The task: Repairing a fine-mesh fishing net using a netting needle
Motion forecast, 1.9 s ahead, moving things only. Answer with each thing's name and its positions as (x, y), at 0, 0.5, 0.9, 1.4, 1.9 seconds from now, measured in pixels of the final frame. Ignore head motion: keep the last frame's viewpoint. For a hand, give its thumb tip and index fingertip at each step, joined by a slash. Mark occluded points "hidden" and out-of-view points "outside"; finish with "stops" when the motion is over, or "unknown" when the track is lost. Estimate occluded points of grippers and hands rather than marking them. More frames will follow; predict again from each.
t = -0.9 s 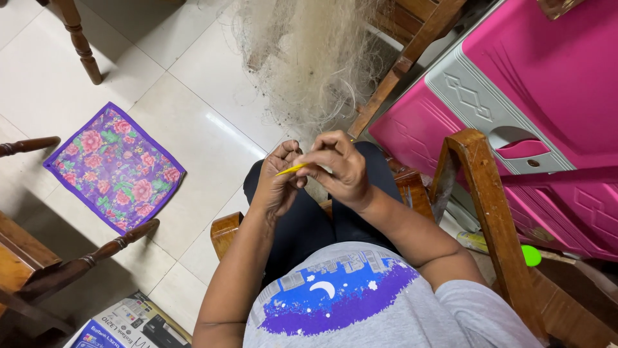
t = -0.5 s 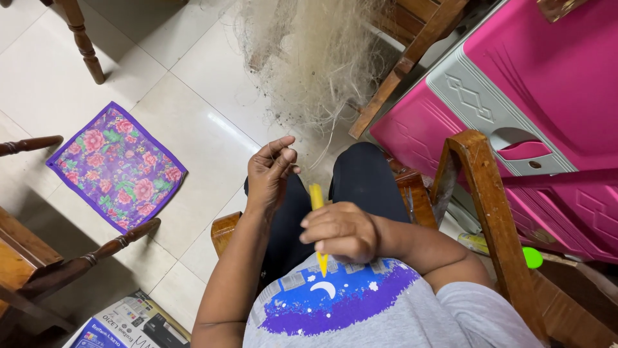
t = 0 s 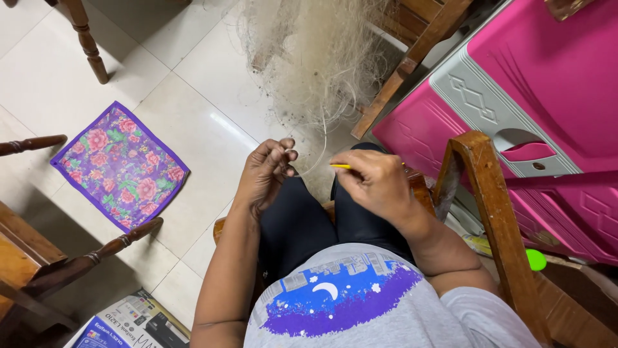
yellow netting needle: (345, 166) (366, 161) (309, 194) (321, 165) (328, 139)
left hand: (283, 148)/(286, 150) (279, 146)/(279, 151) (296, 157)/(280, 155) (290, 151)/(276, 151) (273, 145)/(260, 146)
right hand: (339, 165)/(330, 163) (347, 160)/(340, 158) (307, 200)/(292, 190) (318, 163)/(321, 137) (328, 140)/(327, 133)

